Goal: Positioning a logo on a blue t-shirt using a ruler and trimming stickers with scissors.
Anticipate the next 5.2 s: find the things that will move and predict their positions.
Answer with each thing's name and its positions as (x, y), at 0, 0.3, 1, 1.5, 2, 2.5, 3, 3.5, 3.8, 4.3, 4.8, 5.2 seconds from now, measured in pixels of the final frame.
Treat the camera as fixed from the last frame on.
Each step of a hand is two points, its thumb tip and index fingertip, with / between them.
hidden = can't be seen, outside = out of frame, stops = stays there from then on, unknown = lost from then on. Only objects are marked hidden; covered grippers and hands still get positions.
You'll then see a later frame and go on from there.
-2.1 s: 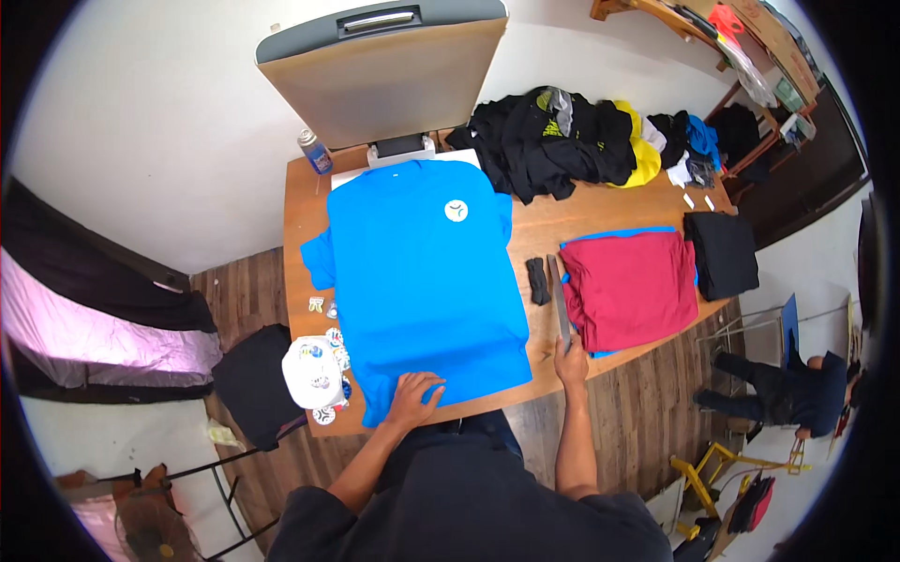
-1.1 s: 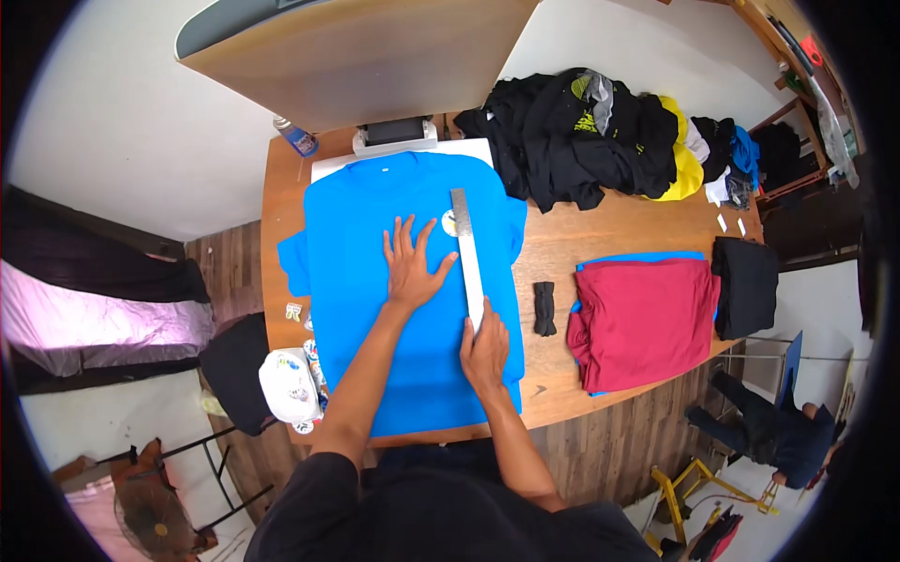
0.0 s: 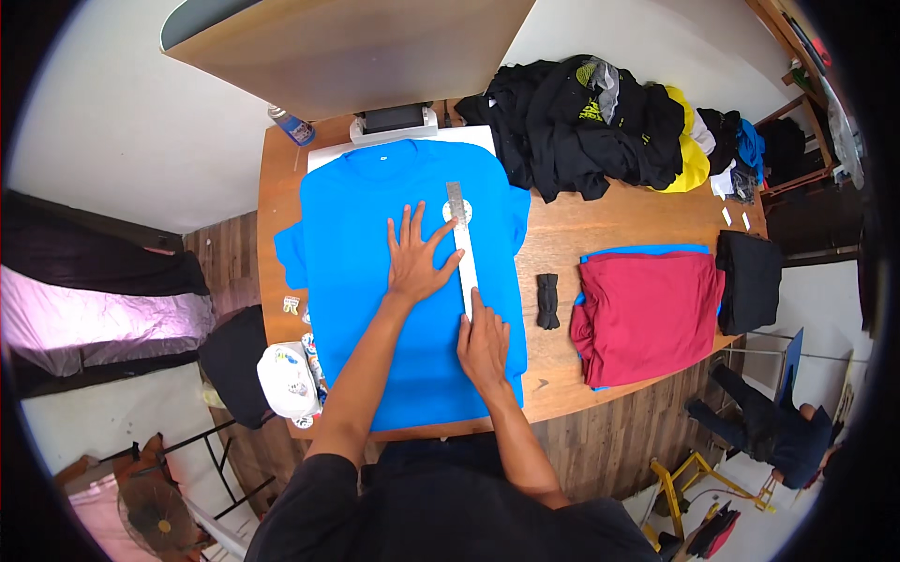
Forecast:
metal ruler: (464, 256) (464, 256) (464, 256) (463, 255) (463, 255) (464, 256) (465, 257) (483, 299) (509, 262) (511, 235) stops
right hand: (461, 315)/(472, 290) (459, 314)/(470, 287) (457, 315)/(468, 289) (457, 317)/(468, 290) (457, 317)/(468, 290) (459, 317)/(470, 291) (459, 316)/(470, 289) (509, 352)/(515, 324) (566, 292)/(560, 269) (573, 239)/(559, 223) stops

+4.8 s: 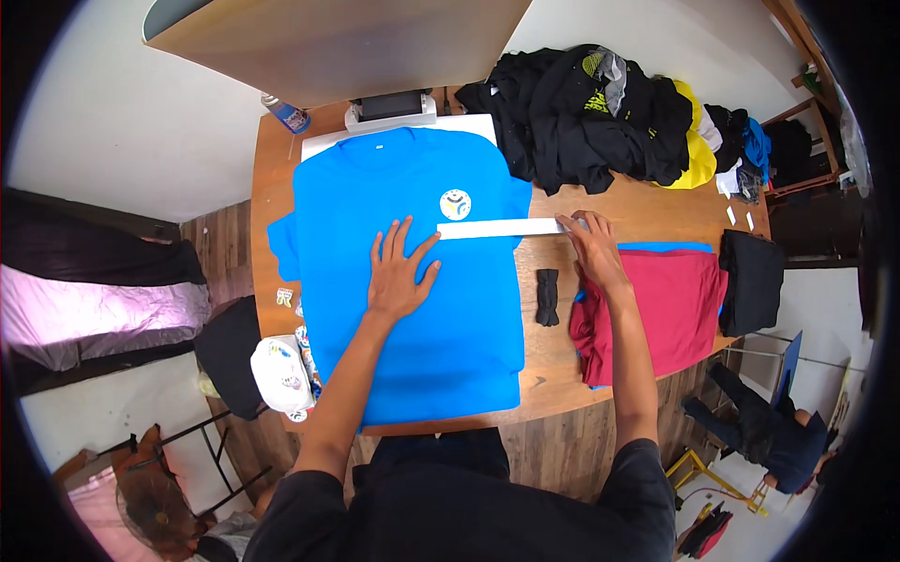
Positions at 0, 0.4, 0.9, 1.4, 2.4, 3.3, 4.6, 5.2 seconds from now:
metal ruler: (506, 228) (506, 227) (507, 228) (506, 227) (505, 226) (481, 259) (460, 243) (461, 244)
left hand: (430, 258)/(430, 231) (429, 258)/(430, 230) (429, 259)/(429, 231) (429, 258)/(430, 230) (427, 258)/(429, 230) (447, 303)/(450, 291) (440, 261)/(445, 232) (440, 260)/(445, 233)

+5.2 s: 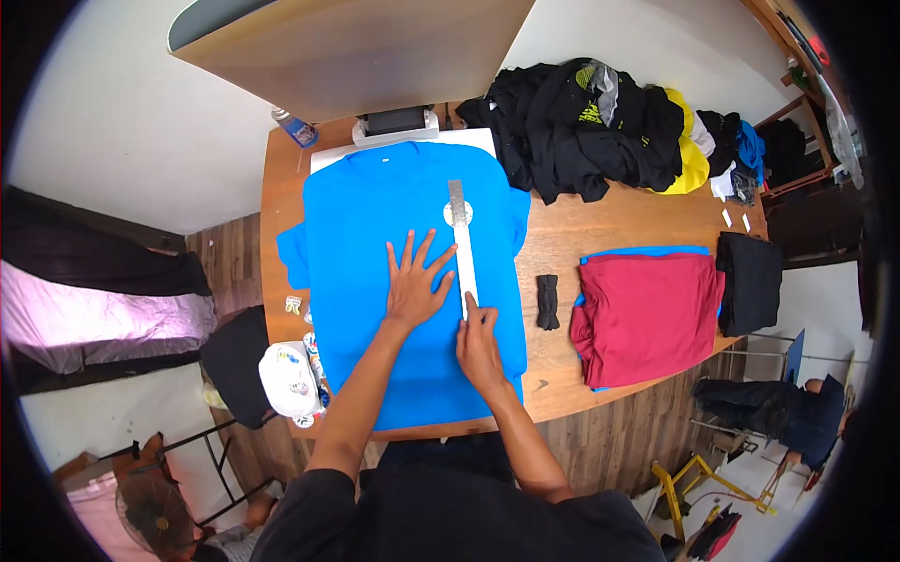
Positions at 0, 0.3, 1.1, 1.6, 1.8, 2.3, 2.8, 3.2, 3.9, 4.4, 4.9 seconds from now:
metal ruler: (464, 253) (464, 253) (464, 256) (464, 256) (464, 256) (465, 256) (464, 256) (463, 256) (463, 256) (464, 257) (558, 261)
right hand: (457, 320)/(466, 292) (458, 318)/(466, 289) (458, 325)/(467, 295) (458, 323)/(468, 293) (459, 324)/(467, 295) (459, 325)/(467, 296) (459, 323)/(467, 293) (459, 324)/(467, 295) (459, 324)/(467, 295) (460, 325)/(468, 296) (542, 332)/(552, 304)

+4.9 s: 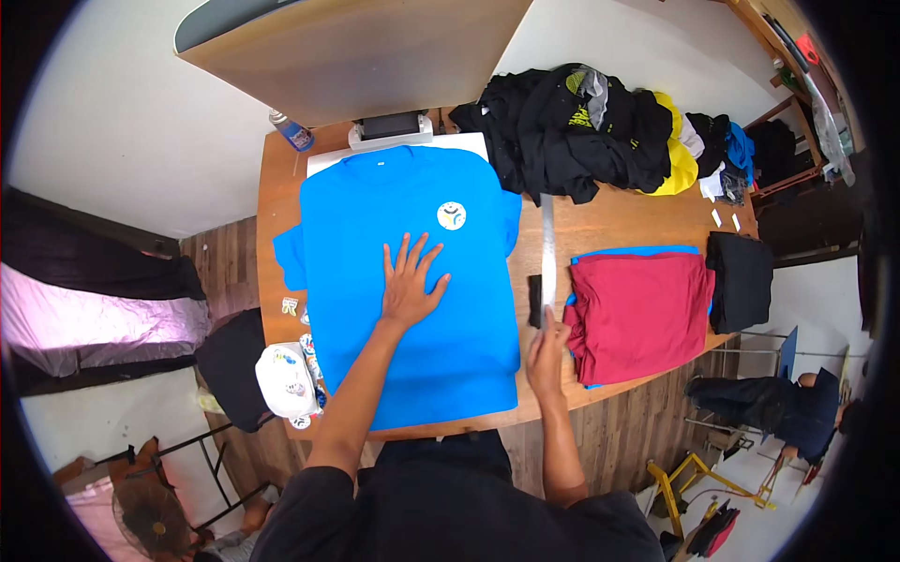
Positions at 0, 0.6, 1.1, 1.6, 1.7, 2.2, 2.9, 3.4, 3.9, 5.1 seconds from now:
metal ruler: (548, 261) (553, 279) (550, 274) (559, 285) stops
left hand: (439, 273)/(433, 239) (499, 380)/(511, 354) (485, 418)/(495, 407) (398, 330)/(381, 301) (383, 339)/(364, 312) (344, 370)/(331, 358) (342, 408)/(344, 408) (376, 341)/(373, 336) (337, 262)/(322, 238) (322, 203)/(303, 189)
right hand: (534, 332)/(544, 304) (544, 332)/(552, 310) (539, 331)/(547, 307) (451, 315)/(446, 292) (454, 320)/(448, 295) (515, 343)/(526, 329) (521, 373)/(524, 373) (479, 304)/(481, 287) (473, 285)/(486, 258) (486, 180)/(488, 159)

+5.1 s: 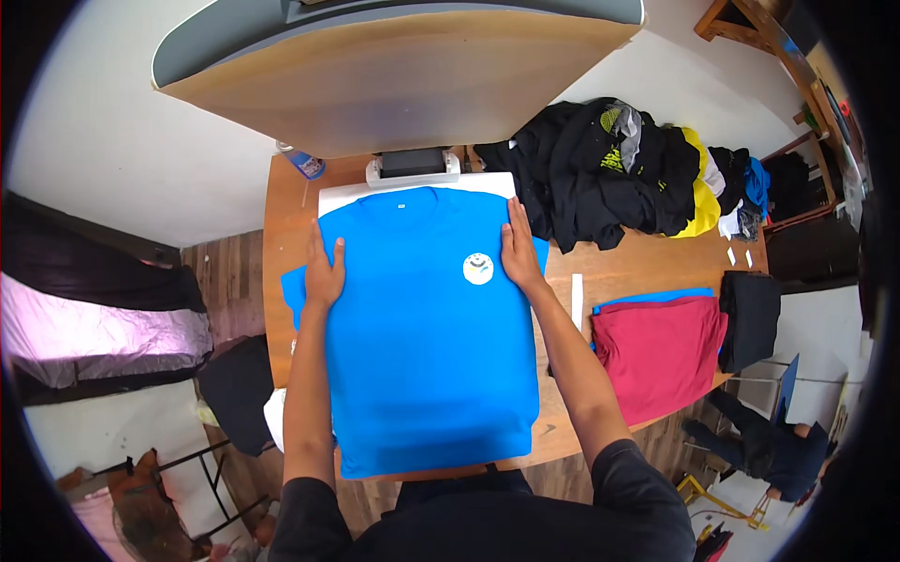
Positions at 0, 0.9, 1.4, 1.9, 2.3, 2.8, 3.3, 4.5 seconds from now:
blue t-shirt with round logo: (426, 330) (431, 430) stops
white and gray heat press lid: (398, 73) (406, 89) (417, 230) (424, 297) (430, 291) (422, 293) stops
white bowl holding stickers: (277, 419) (277, 419) (277, 419) (277, 419) (277, 419) (277, 419) (309, 402) (380, 369)
left hand: (332, 234)/(312, 216) (386, 389)/(382, 380) (385, 340)/(363, 313) (409, 363)/(417, 349) (418, 378)/(427, 369) (430, 396)/(436, 376) (331, 410)/(311, 400) (388, 388)/(369, 377)
right hand: (508, 218)/(510, 194) (408, 33)/outside (426, 235)/(462, 174) (446, 355)/(452, 326) (445, 374)/(449, 353) (464, 368)/(461, 347) unknown

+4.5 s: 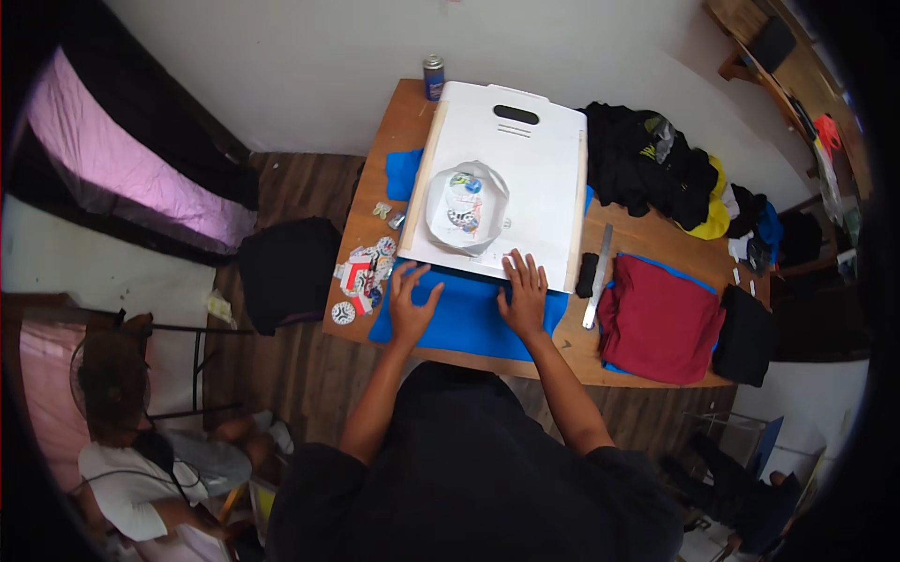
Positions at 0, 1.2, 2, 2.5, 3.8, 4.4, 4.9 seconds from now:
small red scissors: (373, 274) (395, 283) (424, 338) (429, 330) (445, 313) (465, 245) (492, 241)
red and white sticker: (361, 303) (361, 303) (361, 303) (361, 303) (362, 293) (422, 231) (454, 212)
left hand: (432, 282)/(419, 266) (324, 322)/(315, 327) (359, 284)/(354, 276) (373, 329)/(368, 316) (367, 302)/(357, 286) (426, 252)/(420, 219) (452, 232)/(452, 204)
right hand: (500, 288)/(501, 255) (398, 298)/(404, 291) (434, 349)/(444, 340) (438, 343)/(440, 331) (454, 327)/(449, 312) (439, 240)/(441, 239) (471, 224)/(469, 227)

